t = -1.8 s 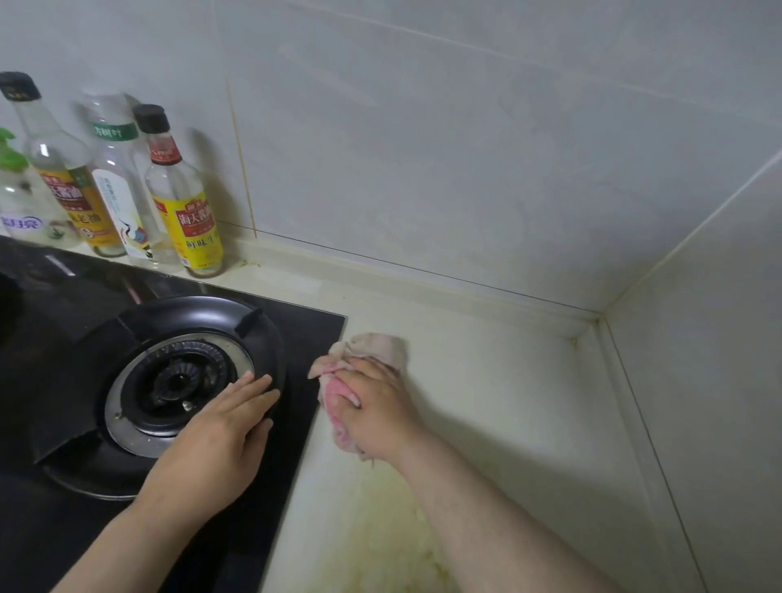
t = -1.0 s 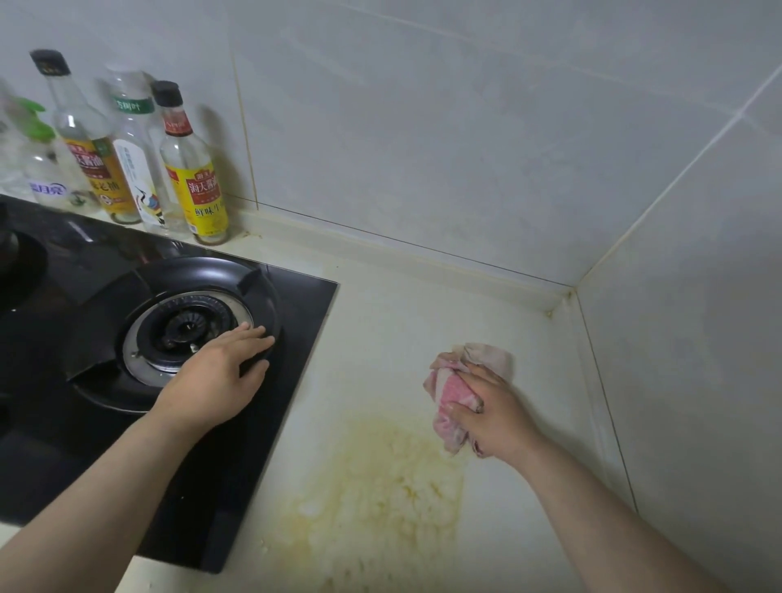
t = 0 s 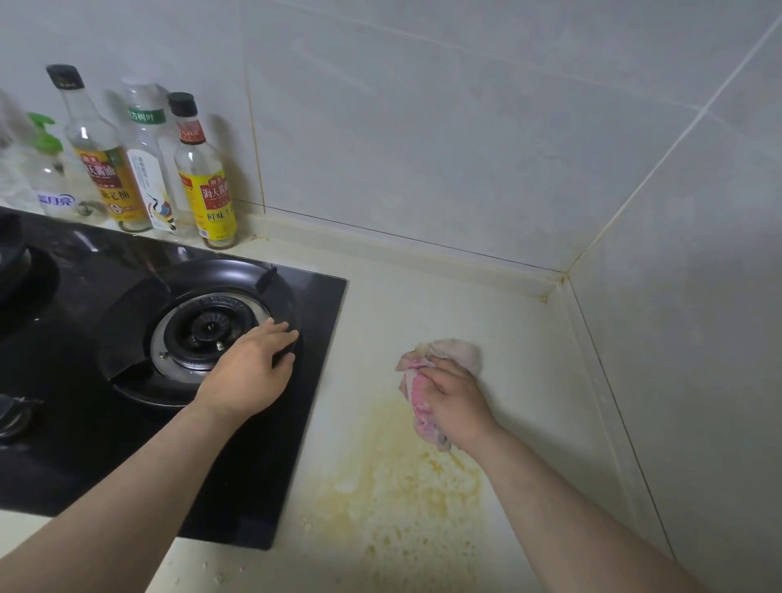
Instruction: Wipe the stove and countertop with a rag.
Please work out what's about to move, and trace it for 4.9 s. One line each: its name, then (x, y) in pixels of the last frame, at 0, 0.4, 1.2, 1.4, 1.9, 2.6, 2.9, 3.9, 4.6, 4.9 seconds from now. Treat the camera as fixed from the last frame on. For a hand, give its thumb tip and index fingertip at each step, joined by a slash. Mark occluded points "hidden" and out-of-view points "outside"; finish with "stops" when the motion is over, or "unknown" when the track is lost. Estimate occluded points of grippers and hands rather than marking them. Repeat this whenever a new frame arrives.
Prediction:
pink and white rag: (434, 385) (348, 383) (488, 446) (517, 469) (464, 468) (327, 454) (277, 485) (336, 303) (310, 398) (279, 478)
left hand: (288, 350)/(293, 323) (289, 352)/(295, 323) (288, 354)/(293, 326) (287, 353)/(292, 325) (243, 422)/(248, 377) (195, 411)/(214, 384) (195, 409)/(214, 383) (177, 437)/(216, 401) (179, 418)/(218, 376) (164, 425)/(215, 380)
right hand: (424, 380)/(401, 377) (333, 381)/(322, 368) (482, 447)/(466, 420) (510, 466)/(491, 435) (451, 469)/(433, 443) (318, 465)/(294, 446) (258, 512)/(239, 474) (311, 309)/(311, 293) (268, 448)/(289, 378) (240, 533)/(245, 463)

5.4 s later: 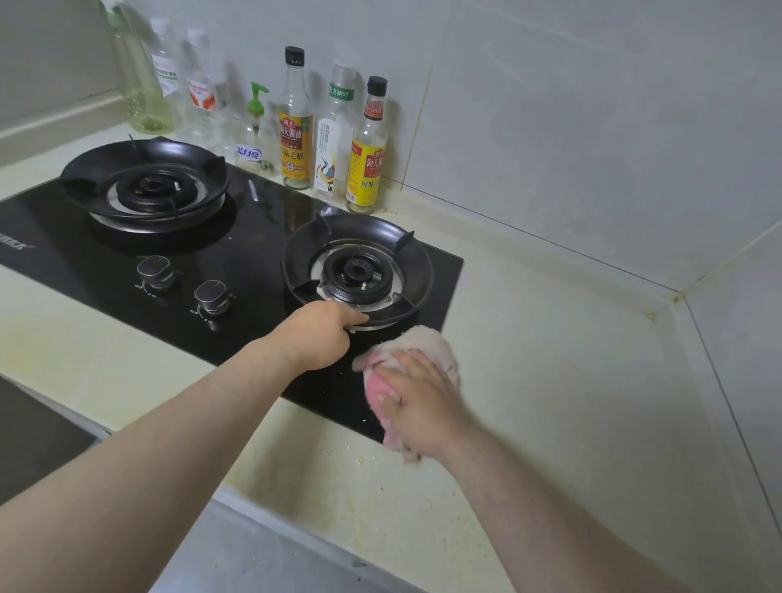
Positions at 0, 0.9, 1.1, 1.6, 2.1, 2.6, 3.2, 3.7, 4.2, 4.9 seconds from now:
pink and white rag: (403, 381) (494, 472) (529, 494) (551, 510) (417, 480) (472, 525) outside outside (400, 541) (417, 523)
left hand: (331, 331)/(367, 308) (362, 346)/(384, 316) (371, 386)/(390, 362) (377, 377)/(394, 368) (371, 372)/(396, 367) (379, 387)/(392, 369) (374, 585)/outside outside/(330, 551) outside/(317, 542) outside/(404, 533)
right hand: (386, 389)/(371, 362) (470, 497)/(458, 445) (504, 517)/(492, 464) (526, 525)/(505, 474) (384, 519)/(372, 467) (458, 532)/(438, 489) outside/(613, 554) outside/(527, 511) outside/(410, 459) (423, 573)/(432, 472)

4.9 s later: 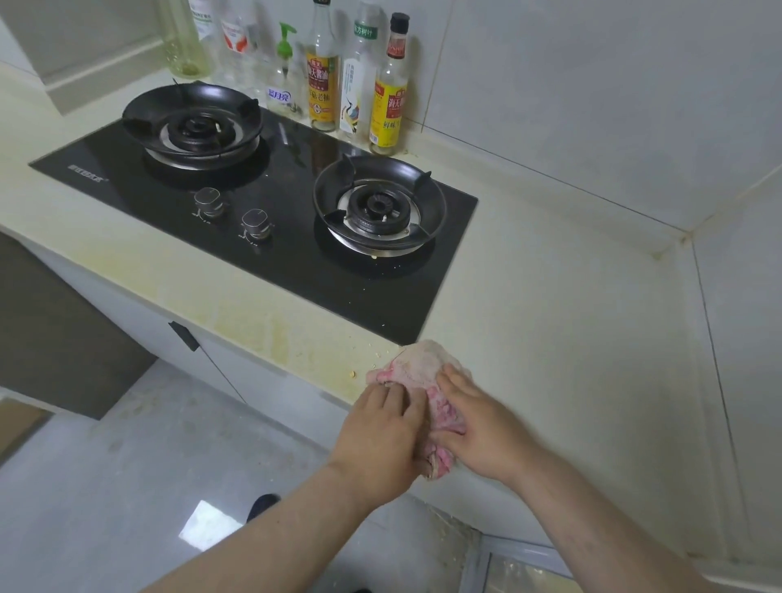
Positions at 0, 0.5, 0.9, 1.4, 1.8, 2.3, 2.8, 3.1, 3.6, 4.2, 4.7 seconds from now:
pink and white rag: (423, 397) (364, 367) (340, 363) (399, 385) (386, 377) (362, 362) (348, 338) (320, 334) (348, 320) (307, 351) (360, 302)
left hand: (425, 471)/(412, 405) (344, 432)/(347, 374) (337, 421)/(332, 367) (410, 419)/(389, 417) (401, 398)/(374, 364) (391, 375)/(387, 345) (395, 320)/(378, 310) (361, 315)/(354, 302) (393, 289)/(389, 292) (345, 345)/(340, 335) (409, 278)/(405, 271)
right hand: (426, 429)/(437, 363) (357, 382)/(369, 329) (339, 387)/(351, 322) (421, 412)/(420, 366) (442, 358)/(429, 345) (419, 295)/(403, 286) (434, 304)/(415, 298) (440, 309)/(420, 301) (445, 304)/(426, 295) (380, 304)/(360, 292) (442, 297)/(427, 290)

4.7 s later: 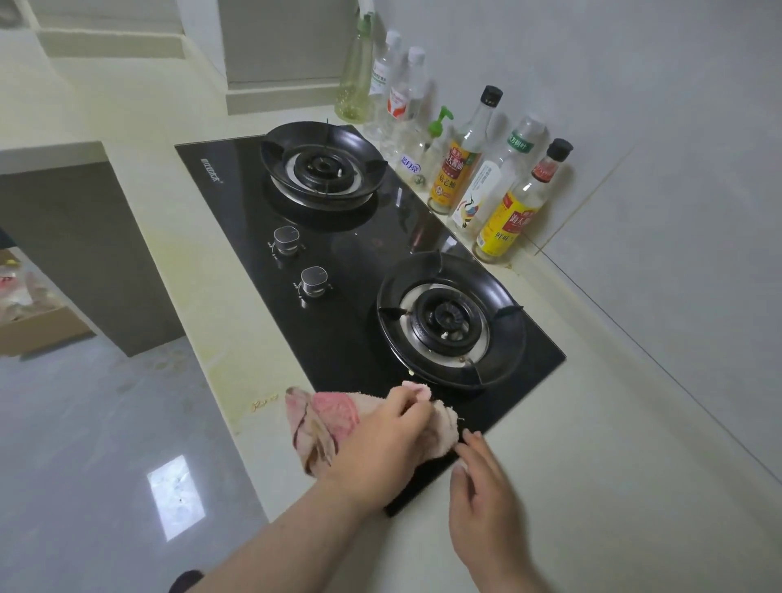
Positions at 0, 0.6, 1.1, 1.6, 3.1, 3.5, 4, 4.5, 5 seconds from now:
pink and white rag: (360, 428) (343, 419) (264, 419) (238, 377) (193, 286) (206, 313) (186, 269) (209, 313) (211, 316)
left hand: (429, 433)/(430, 419) (416, 411)/(402, 376) (309, 439)/(312, 405) (276, 382)/(269, 362) (236, 291)/(235, 282) (244, 297)/(229, 278) (229, 256)/(227, 243) (255, 316)/(252, 294) (262, 326)/(257, 318)
right hand: (460, 468)/(449, 444) (492, 490)/(476, 473) (375, 437)/(360, 416) (352, 382)/(337, 363) (287, 333)/(286, 312) (287, 330)/(286, 309) (286, 331)/(285, 310) (285, 332)/(282, 309) (282, 352)/(277, 324)

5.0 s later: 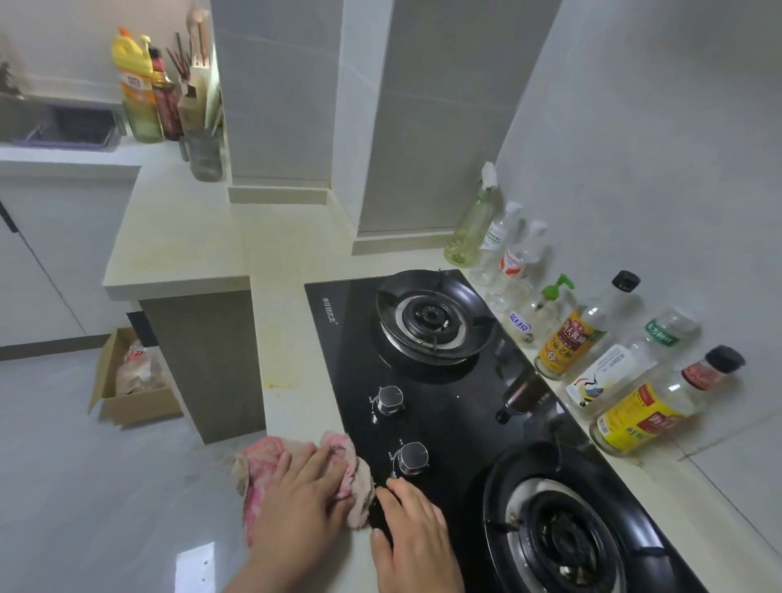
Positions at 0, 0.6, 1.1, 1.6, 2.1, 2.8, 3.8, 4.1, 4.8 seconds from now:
pink and white rag: (302, 482) (292, 429) (283, 372) (280, 364) (270, 305) (274, 328) (268, 290) (270, 291) (271, 272)
left hand: (350, 509)/(344, 488) (335, 428)/(333, 396) (320, 376)/(324, 352) (314, 375)/(317, 353) (304, 302)/(305, 289) (305, 337)/(301, 337) (297, 298)/(292, 298) (295, 300)/(294, 299) (288, 280)/(289, 278)
right hand: (367, 554)/(366, 507) (375, 423)/(366, 401) (351, 345)/(348, 334) (352, 337)/(344, 323) (344, 334)/(344, 323) (332, 340)/(343, 326) (328, 336)/(339, 321) (328, 290)/(333, 276) (337, 299)/(346, 291)

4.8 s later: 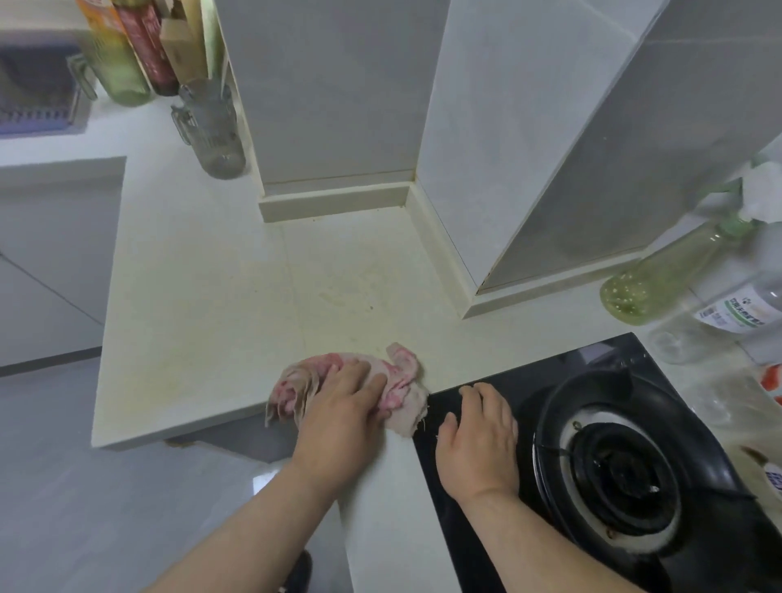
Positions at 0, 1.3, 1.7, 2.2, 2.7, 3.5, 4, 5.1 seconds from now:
pink and white rag: (348, 390) (405, 355) (440, 350) (526, 335) (493, 343) (377, 347) (381, 348) (362, 403)
left hand: (379, 411)/(378, 395) (433, 361)/(439, 348) (447, 368)/(477, 359) (541, 345)/(568, 314) (498, 360)/(530, 327) (412, 361)/(428, 348) (412, 368)/(425, 357) (363, 430)/(370, 419)
right hand: (452, 422)/(462, 398) (466, 410)/(474, 381) (468, 411)/(488, 379) (469, 408)/(503, 373) (471, 408)/(487, 377) (467, 414)/(480, 390) (468, 402)/(476, 382) (446, 386)/(460, 367)

